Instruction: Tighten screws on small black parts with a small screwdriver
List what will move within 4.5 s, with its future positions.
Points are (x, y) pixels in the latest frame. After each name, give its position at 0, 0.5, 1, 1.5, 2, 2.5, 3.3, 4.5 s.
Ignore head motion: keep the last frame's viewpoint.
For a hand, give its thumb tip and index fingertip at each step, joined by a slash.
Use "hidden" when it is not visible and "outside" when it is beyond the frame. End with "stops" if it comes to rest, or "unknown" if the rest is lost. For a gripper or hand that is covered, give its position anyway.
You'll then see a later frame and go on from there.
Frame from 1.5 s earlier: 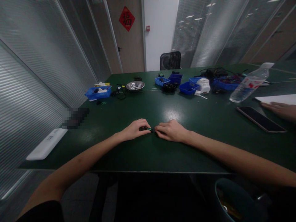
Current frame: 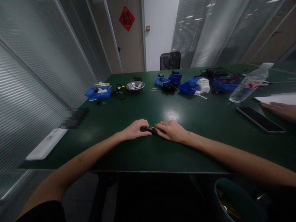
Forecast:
small black plastic housing: (147, 129) (145, 128) (146, 130) (145, 129) (144, 129) (146, 131) (137, 123) (139, 128)
tiny green circuit board: (150, 128) (148, 126) (149, 129) (148, 129) (147, 129) (145, 130) (143, 131) (143, 131)
left hand: (152, 135)/(148, 133) (150, 133)/(149, 130) (151, 135)/(152, 131) (150, 134)/(149, 131) (150, 134)/(148, 131) (152, 136)/(151, 133) (141, 127)/(141, 124) (142, 133)/(144, 131)

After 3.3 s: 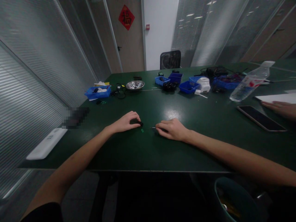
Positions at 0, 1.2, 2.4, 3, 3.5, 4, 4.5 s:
small black plastic housing: (136, 123) (139, 128) (95, 110) (92, 108) (94, 109) stops
left hand: (140, 126)/(141, 123) (142, 133)/(144, 131) (99, 111)/(97, 111) (96, 109)/(96, 107) (98, 108)/(98, 109) (93, 107)/(93, 106) (95, 108)/(96, 108)

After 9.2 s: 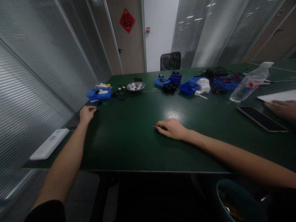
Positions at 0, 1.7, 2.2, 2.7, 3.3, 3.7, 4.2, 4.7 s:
small black plastic housing: (95, 110) (96, 111) (96, 111) (95, 111) (126, 115) (144, 128) (146, 129) (147, 130)
left hand: (96, 110)/(96, 108) (96, 111)/(96, 110) (96, 110)/(96, 109) (97, 110)/(95, 112) (129, 117)/(128, 116) (149, 131)/(148, 129) (150, 133)/(151, 130) (152, 134)/(151, 131)

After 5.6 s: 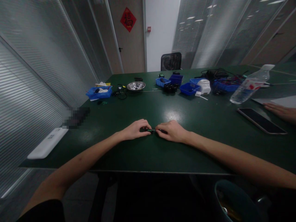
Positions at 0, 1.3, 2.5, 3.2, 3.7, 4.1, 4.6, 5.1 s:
small black-handled screwdriver: (160, 131) (161, 127) (162, 125) stops
small black plastic housing: (146, 129) (146, 129) (140, 127) (114, 109) (96, 109) (98, 109) stops
left hand: (151, 134)/(152, 131) (150, 134)/(152, 125) (143, 131)/(146, 129) (116, 111)/(115, 109) (96, 111)/(95, 109) (95, 111)/(96, 109) (94, 105)/(94, 104) (97, 106)/(97, 104)
right hand: (158, 132)/(157, 133) (158, 128)/(158, 128) (159, 125)/(159, 126) stops

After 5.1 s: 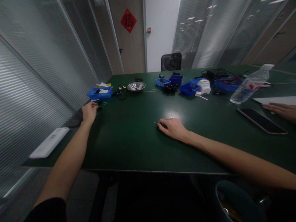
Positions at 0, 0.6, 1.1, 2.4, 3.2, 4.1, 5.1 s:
small black plastic housing: (99, 109) (99, 109) (99, 109) (98, 110) (98, 109) (126, 108) (144, 126)
tiny green circuit board: hidden hidden hidden hidden hidden (129, 108) (148, 126)
left hand: (97, 106)/(97, 105) (98, 106)/(99, 104) (98, 106)/(98, 105) (100, 109)/(99, 109) (99, 109)/(98, 108) (129, 110)/(128, 106) (148, 129)/(148, 127)

